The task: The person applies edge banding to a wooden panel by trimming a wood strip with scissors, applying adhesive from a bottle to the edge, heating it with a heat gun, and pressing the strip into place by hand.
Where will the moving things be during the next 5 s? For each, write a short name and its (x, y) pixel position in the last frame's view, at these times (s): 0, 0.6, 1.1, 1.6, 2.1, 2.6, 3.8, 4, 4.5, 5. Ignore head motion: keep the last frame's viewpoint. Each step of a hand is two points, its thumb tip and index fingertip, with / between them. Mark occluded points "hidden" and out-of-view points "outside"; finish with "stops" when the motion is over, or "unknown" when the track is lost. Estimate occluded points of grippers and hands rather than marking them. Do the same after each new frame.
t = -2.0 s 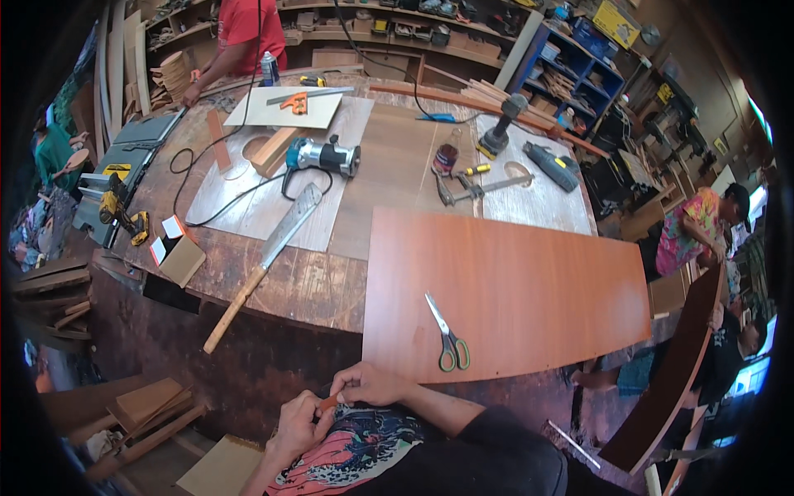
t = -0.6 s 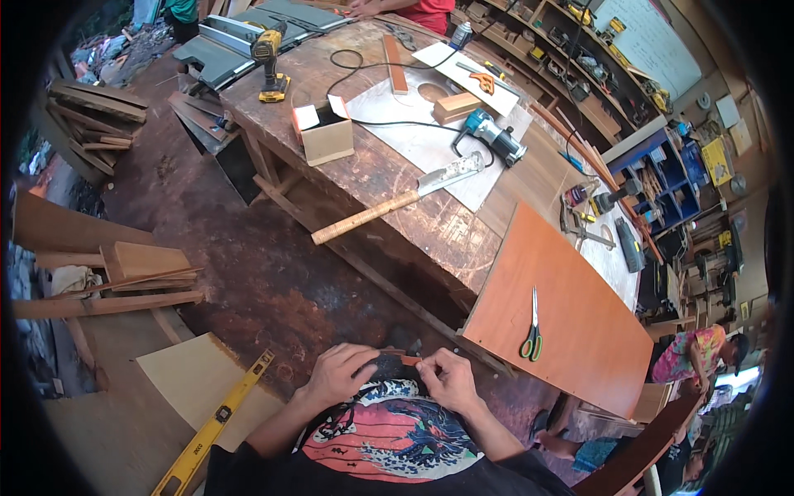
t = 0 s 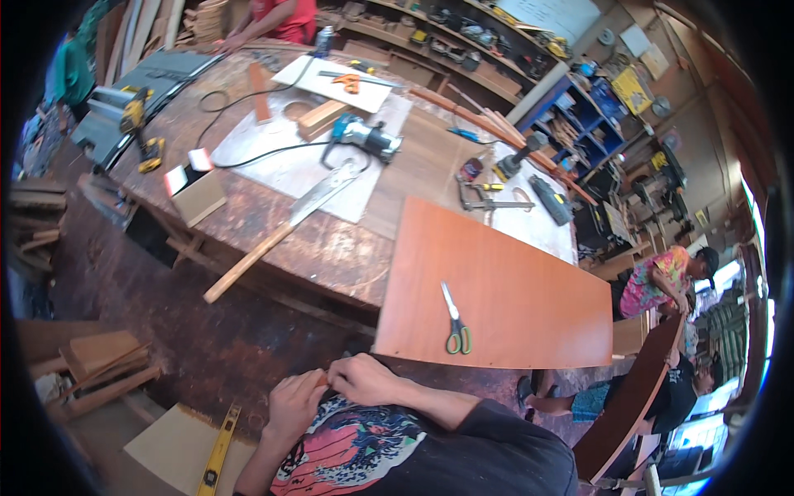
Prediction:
glass adhesive bottle: (474, 166) (474, 165) (449, 160) (275, 364) (277, 346) (290, 322) (158, 370) (176, 375) (237, 394) (267, 385)
left hand: (323, 387)/(320, 371) (318, 386)/(304, 373) (288, 373)/(284, 365) (296, 389)/(265, 352) (299, 371)/(269, 340) (306, 349)/(283, 328) (180, 379)/(197, 383) (197, 380)/(213, 381) (252, 409)/(257, 391) (271, 417)/(278, 381)
right hand: (335, 374)/(337, 375) (463, 169)/(488, 159) (435, 175)/(445, 153) (282, 386)/(279, 330) (295, 354)/(285, 294) (306, 322)/(296, 278) (196, 331)/(199, 322) (223, 346)/(226, 333) (273, 374)/(267, 348) (291, 381)/(288, 357)

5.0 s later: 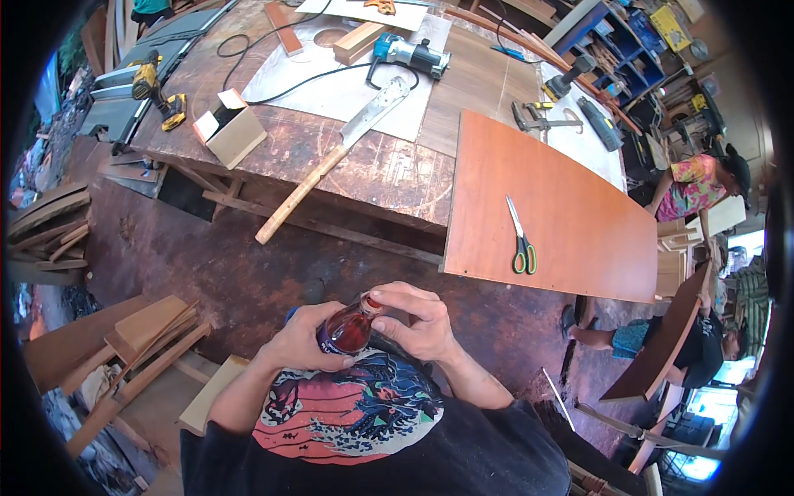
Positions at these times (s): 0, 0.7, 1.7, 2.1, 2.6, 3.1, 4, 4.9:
glass adhesive bottle: (347, 329) (383, 202) (406, 156) (405, 156) (409, 156) (408, 156) (411, 181) (384, 256)
left hand: (349, 363)/(353, 321) (396, 222)/(379, 179) (415, 173)/(387, 145) (412, 171)/(387, 143) (417, 172)/(388, 144) (416, 173)/(388, 146) (410, 199)/(394, 170) (366, 287)/(350, 244)
right hand: (374, 320)/(370, 293) (457, 301)/(451, 272) (476, 275)/(460, 268) (471, 279)/(452, 266) (477, 280)/(458, 266) (475, 273)/(460, 263) (464, 238)/(459, 195) (401, 255)/(408, 225)

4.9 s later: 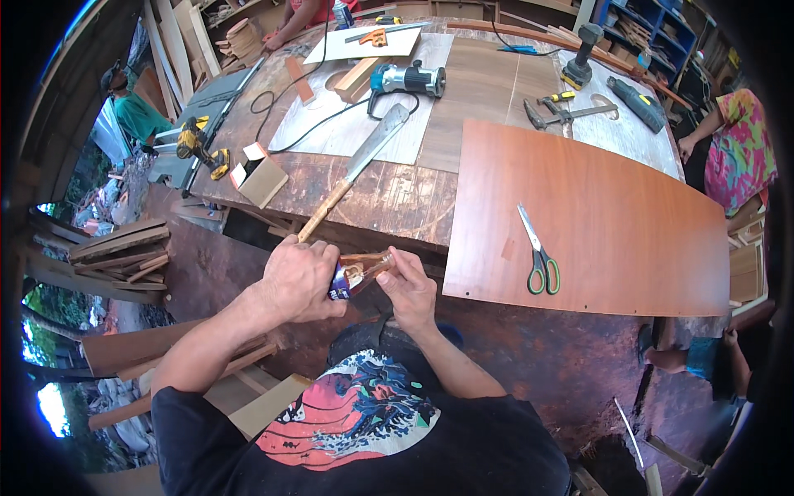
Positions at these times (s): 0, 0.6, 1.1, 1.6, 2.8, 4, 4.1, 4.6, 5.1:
glass adhesive bottle: (355, 274) (360, 272) (377, 273) (394, 203) (380, 193) stops
left hand: (336, 301)/(321, 263) (343, 299)/(336, 256) (375, 303)/(366, 259) (408, 219)/(384, 192) (368, 252)/(366, 246) (376, 330)/(363, 281) (378, 330)/(367, 280) (377, 331)/(378, 292) (373, 344)/(378, 297)
right hand: (379, 274)/(388, 245) (385, 271)/(395, 242) (400, 271)/(412, 244) (459, 290)/(442, 280) (461, 283)/(457, 279) (381, 319)/(364, 283) (383, 316)/(377, 276) (384, 302)/(392, 270) (382, 306)/(386, 273)

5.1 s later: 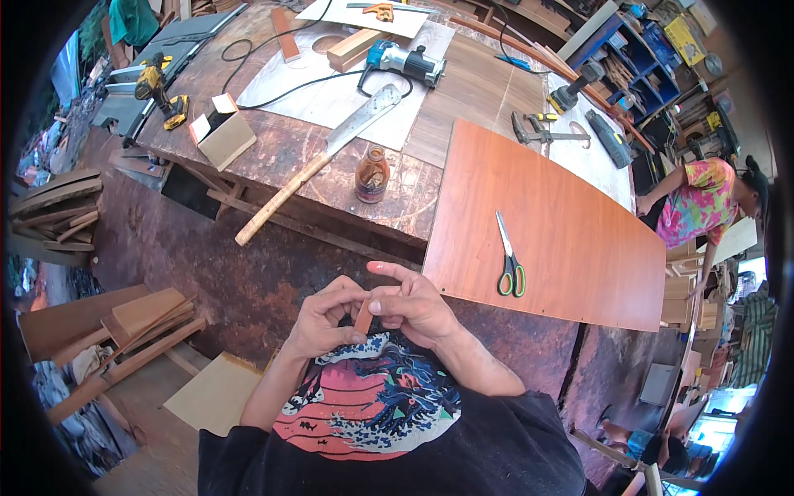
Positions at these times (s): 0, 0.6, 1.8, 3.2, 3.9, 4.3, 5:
small reddish-brown edge banding strip: (365, 315) (346, 312) (346, 317) (343, 311) (314, 293) (319, 272) (247, 250)
glass adhesive bottle: (372, 175) (372, 175) (372, 175) (372, 175) (372, 175) (372, 175) (347, 145)
left hand: (365, 341)/(370, 291) (346, 333)/(357, 286) (341, 330)/(353, 292) (337, 321)/(351, 291) (316, 307)/(324, 278) (320, 287)/(319, 255) (244, 264)/(252, 233)
right hand: (375, 301)/(370, 263) (385, 327)/(351, 297) (380, 333)/(345, 304) (379, 329)/(354, 301) (393, 333)/(373, 306) (374, 289)/(397, 251) (333, 159)/(391, 135)

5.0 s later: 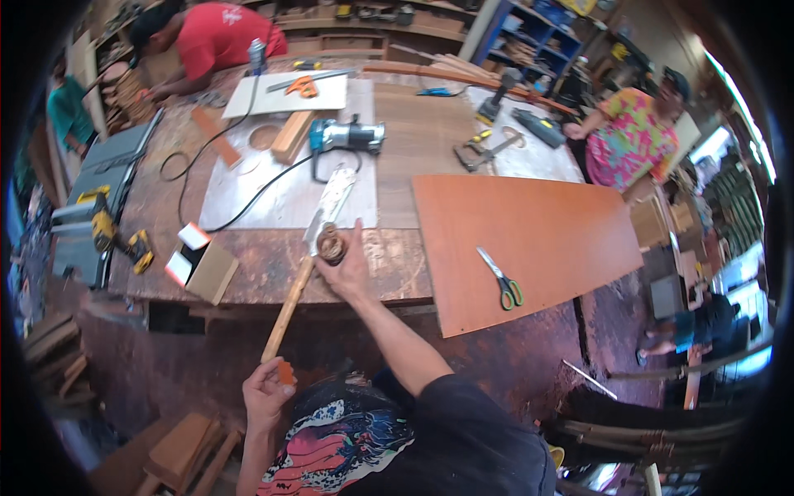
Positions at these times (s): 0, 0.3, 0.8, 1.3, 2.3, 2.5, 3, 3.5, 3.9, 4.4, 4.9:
small reddish-brown edge banding strip: (285, 372) (290, 357) (317, 342) (372, 293) (492, 268) (506, 267) (503, 252) (505, 263) (507, 266) (448, 311) (464, 313)
dark gray heat gun: (538, 128) (538, 128) (538, 128) (538, 128) (538, 126) (542, 122) (589, 116) (626, 99) (638, 135) (605, 246) (573, 302)
left hand: (291, 386)/(280, 355) (297, 369)/(286, 338) (324, 358)/(318, 322) (373, 304)/(375, 280) (497, 267)/(486, 258) (510, 266)/(501, 259) (509, 252)/(502, 245) (512, 263)/(505, 258) (512, 269)/(508, 264) (458, 316)/(451, 304) (535, 324)/(535, 299)
right hand: (317, 257)/(361, 217) (347, 297)/(389, 265) (377, 302)/(389, 293) (459, 332)/(469, 304) (549, 145)/(550, 123) (552, 138)/(552, 119) (589, 140)/(603, 115) (618, 120)/(636, 105) (629, 165)/(652, 134) (600, 269)/(617, 215) (574, 310)/(579, 262)

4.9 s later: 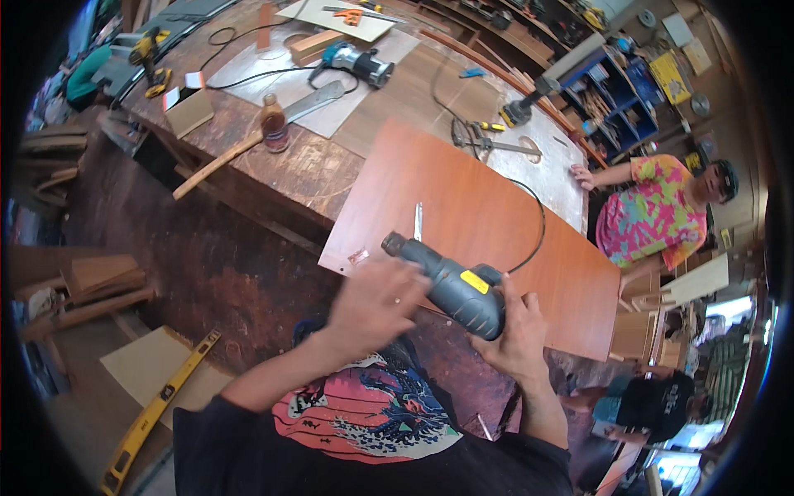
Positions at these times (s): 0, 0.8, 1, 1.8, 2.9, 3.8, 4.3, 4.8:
dark gray heat gun: (453, 288) (475, 311) (482, 306) (464, 275) (469, 269) (476, 250) (479, 247) (474, 255)
left hand: (412, 306)/(422, 269) (457, 325)/(480, 280) (459, 324)/(481, 277) (353, 274)/(331, 272) (351, 289)/(340, 279) (352, 296)/(345, 283) stops
right hand: (478, 331)/(507, 270) (515, 345)/(497, 311) (518, 349)/(504, 311) (491, 332)/(485, 291) (496, 323)/(490, 286) (489, 307)/(487, 248) (496, 307)/(485, 249) (489, 311)/(482, 255)

